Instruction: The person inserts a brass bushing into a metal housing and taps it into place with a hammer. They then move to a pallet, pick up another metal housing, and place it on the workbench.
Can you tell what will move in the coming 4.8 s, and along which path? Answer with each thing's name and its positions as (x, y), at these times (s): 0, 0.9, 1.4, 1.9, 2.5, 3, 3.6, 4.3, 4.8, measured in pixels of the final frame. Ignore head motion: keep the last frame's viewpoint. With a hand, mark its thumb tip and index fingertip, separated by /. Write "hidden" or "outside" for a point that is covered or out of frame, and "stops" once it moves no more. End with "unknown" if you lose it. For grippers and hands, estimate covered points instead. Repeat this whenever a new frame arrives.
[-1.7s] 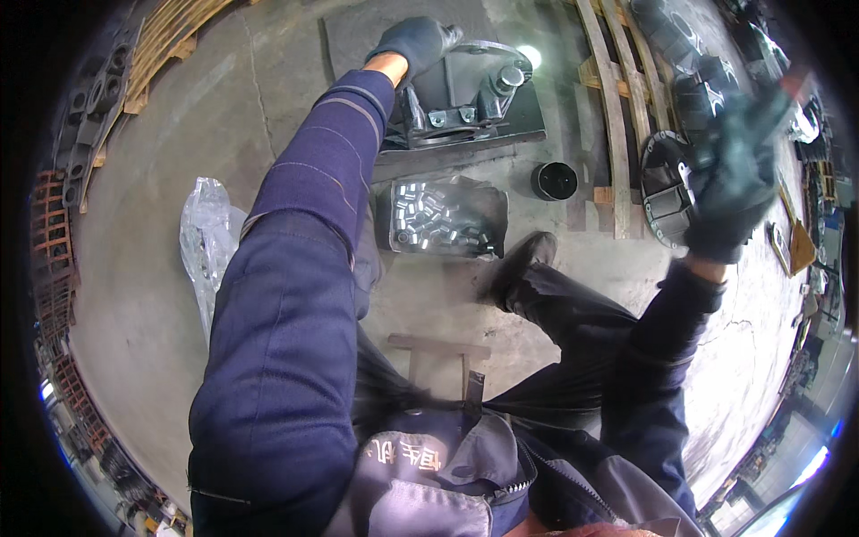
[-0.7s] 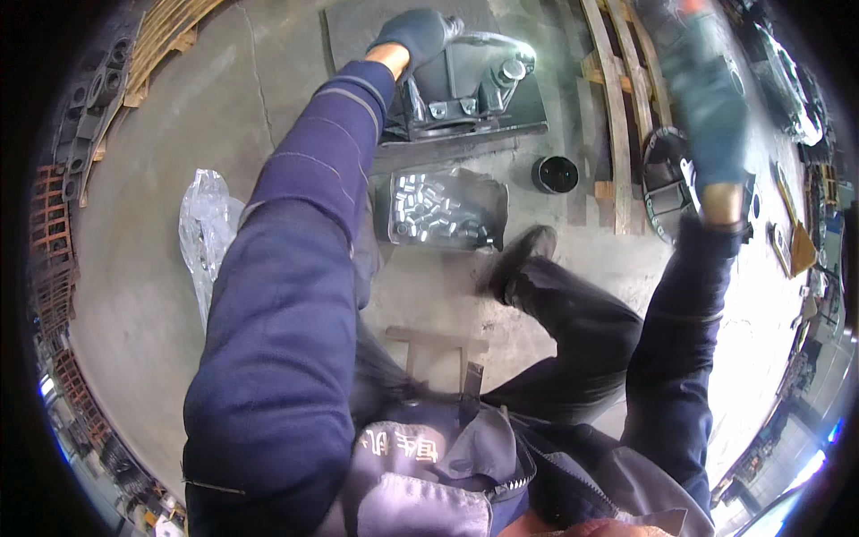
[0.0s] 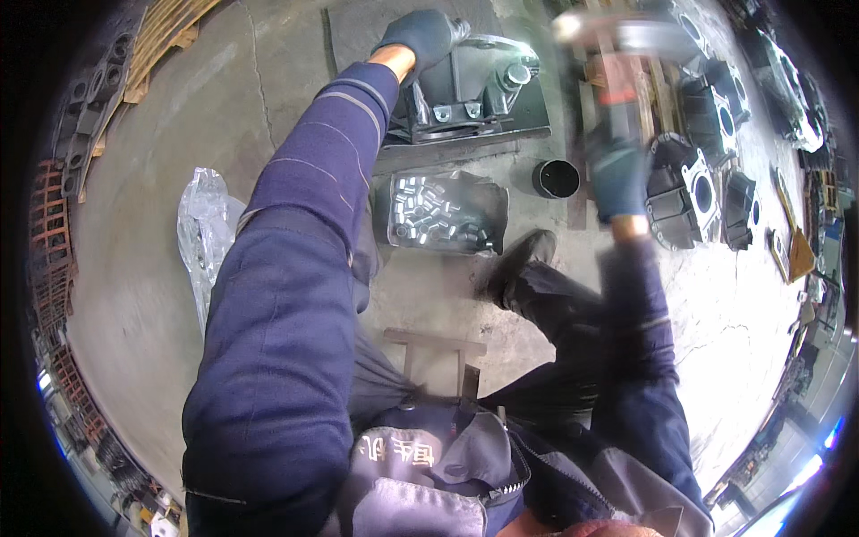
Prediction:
red-headed hammer: (617, 74) (748, 25) (709, 26) (660, 25) (713, 31) (552, 163) (480, 229) stops
gray metal bell housing: (463, 85) (466, 87) (466, 88) (466, 87) (467, 90) (469, 88) (469, 88) (467, 88) (473, 110)
left hand: (464, 26)/(441, 34) (468, 29)/(446, 35) (467, 25)/(447, 32) (468, 24)/(446, 30) (470, 28)/(449, 32) (470, 28)/(449, 31) (469, 26)/(446, 34) (472, 31)/(443, 44) (468, 76)/(450, 68)
right hand: (636, 118)/(637, 117) (676, 60)/(679, 58) (672, 80)/(674, 67) (652, 87)/(661, 84) (663, 73)/(674, 73) (525, 217)/(532, 220) (508, 170)/(533, 164) (488, 191)/(494, 186) (471, 174)/(463, 176)

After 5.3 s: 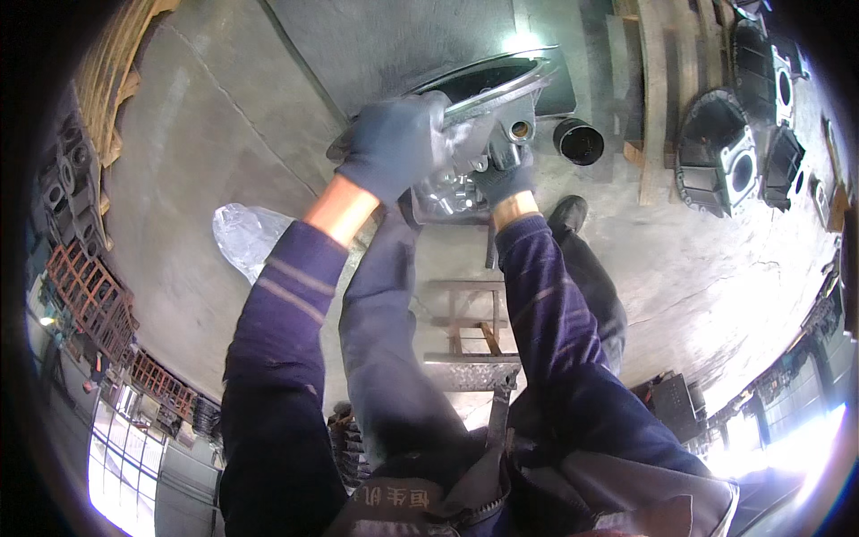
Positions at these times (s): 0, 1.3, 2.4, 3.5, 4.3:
gray metal bell housing: (472, 121) (709, 406) (784, 350) outside outside
left hand: (469, 128)/(440, 117) (701, 452)/(701, 443) (788, 399)/(789, 381) (475, 73)/(438, 94) (487, 169)/(464, 193)
right hand: (480, 143)/(478, 128) (690, 394)/(692, 378) (768, 344)/(769, 329) (701, 3)/(706, 21) outside

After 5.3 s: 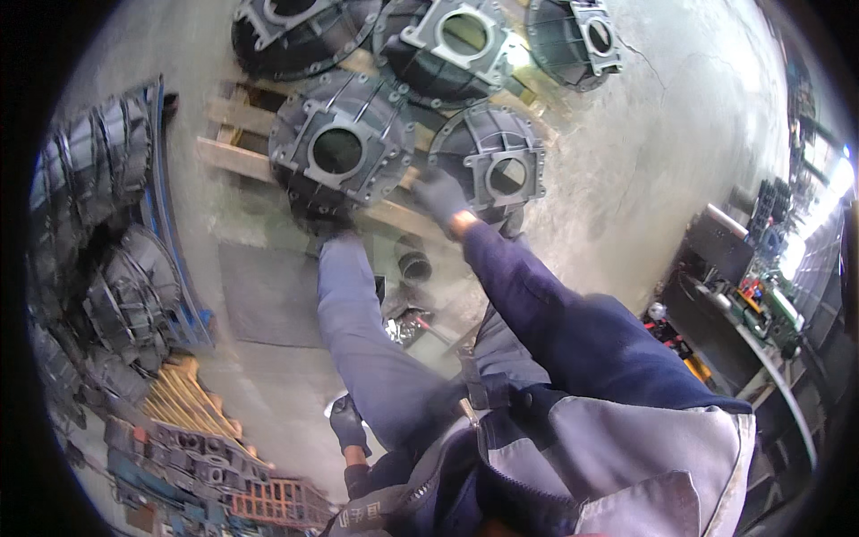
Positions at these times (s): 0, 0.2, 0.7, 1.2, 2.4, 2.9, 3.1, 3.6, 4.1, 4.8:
gray metal bell housing: (489, 161) (489, 161) (489, 161) (484, 163) (460, 192) stops
left hand: (351, 396)/(356, 395) (385, 400)/(381, 401) (457, 415)/(453, 410) (490, 406)/(490, 407) (510, 387)/(509, 386) (507, 396)/(508, 395) (517, 396)/(513, 396) (518, 391)/(512, 385) (519, 393)/(515, 391) (519, 396)/(518, 394)
right hand: (412, 183)/(412, 177) (518, 195)/(512, 191) (609, 225)/(600, 221) (478, 183)/(480, 172) (466, 210)/(470, 197) (479, 225)/(482, 212) (468, 219)/(472, 204) (457, 218)/(463, 201) (463, 225)/(470, 205) (463, 221)/(471, 206)

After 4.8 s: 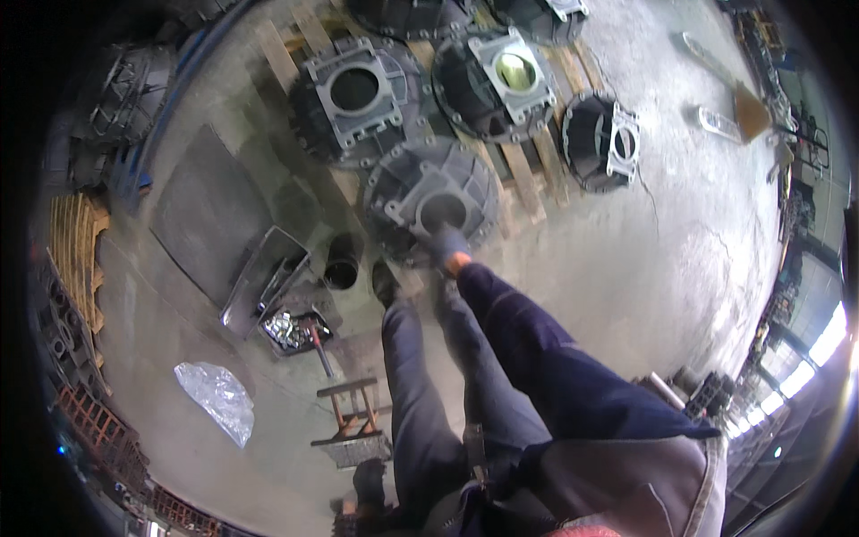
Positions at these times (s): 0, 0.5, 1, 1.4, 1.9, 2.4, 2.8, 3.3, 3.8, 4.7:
left hand: (379, 466)/(380, 463) (373, 464)/(378, 467) (375, 479)/(374, 476) (384, 467)/(381, 465) (380, 455)/(385, 453) (368, 453)/(371, 453) (361, 450)/(361, 447) (363, 448)/(365, 444) (361, 439)/(362, 440) (458, 440)/(450, 439)
right hand: (417, 236)/(431, 231) (412, 236)/(426, 229) (427, 238)/(431, 234) (430, 243)/(440, 242) (432, 257)/(439, 249) (468, 313)/(472, 312) (459, 302)/(458, 299) (460, 307)/(464, 301) (460, 306)/(462, 305) (603, 265)/(598, 263)

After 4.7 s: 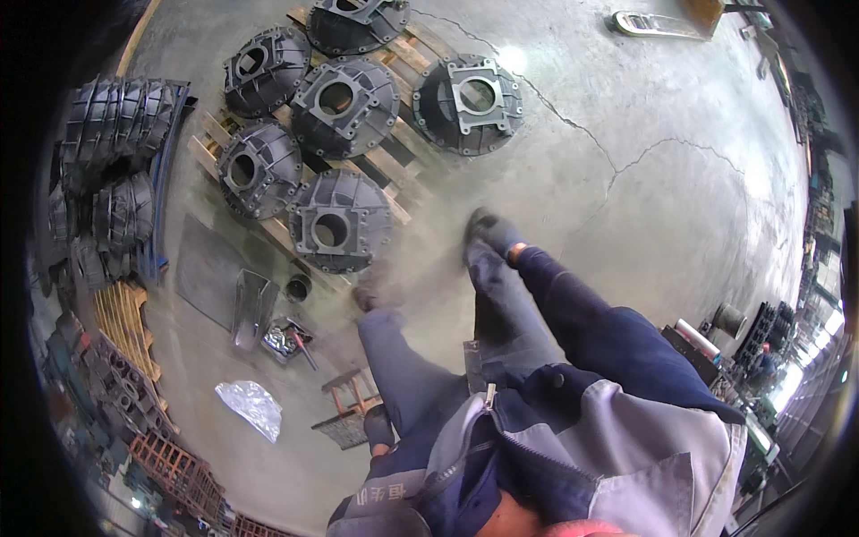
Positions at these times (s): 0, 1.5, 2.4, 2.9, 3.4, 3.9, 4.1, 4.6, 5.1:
gray metal bell housing: (468, 105) (466, 104) (456, 91) stops
left hand: (386, 408)/(383, 409) (497, 89)/(486, 101) (481, 64)/(469, 73) (448, 252)/(440, 262) (495, 308)/(488, 317) (486, 329)/(478, 336) (487, 358)/(482, 365) (481, 395)/(481, 399) (496, 384)/(497, 384)
right hand: (477, 226)/(479, 225) (503, 102)/(507, 109) (507, 87)/(506, 89) (502, 126)/(498, 127) (493, 144)/(489, 149) (441, 194)/(443, 191) (381, 238)/(376, 221) (358, 253)/(355, 237) (353, 238)/(354, 235)

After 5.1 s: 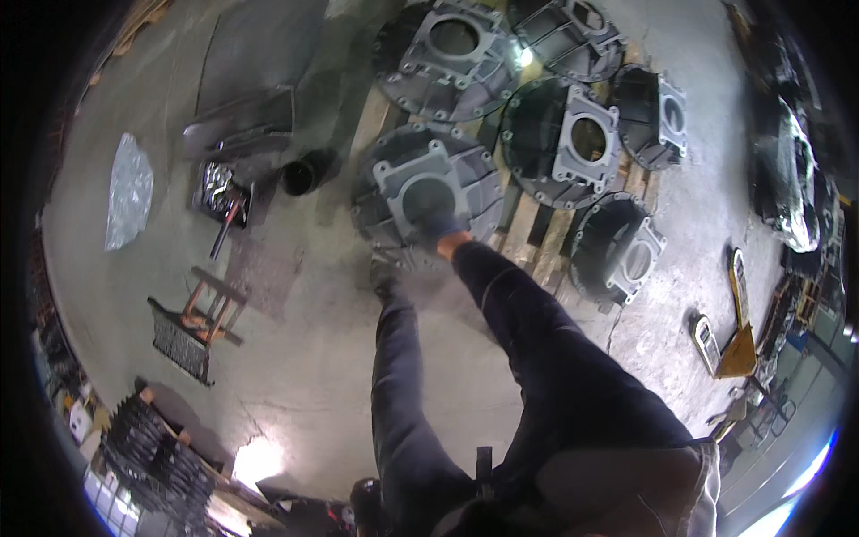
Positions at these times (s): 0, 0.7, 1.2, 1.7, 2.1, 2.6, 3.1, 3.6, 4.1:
gray metal bell housing: (428, 196) (442, 199) (442, 199) (442, 199) (442, 199) (442, 199) (442, 199) (444, 200) (413, 185)
left hand: (375, 474)/(372, 472) (325, 451)/(322, 449) (301, 432)/(296, 425) (325, 444)/(315, 434) (331, 448)/(319, 439) (330, 453)/(320, 443) (274, 464)/(272, 463) (228, 422)/(231, 428) (206, 387)/(207, 392)
right hand: (415, 225)/(416, 220) (478, 310)/(488, 302) (491, 390)/(493, 382) (534, 399)/(530, 394) (526, 402)/(520, 399) (525, 396)/(519, 391) (435, 255)/(445, 247) (414, 194)/(431, 199) (387, 172)/(390, 178)

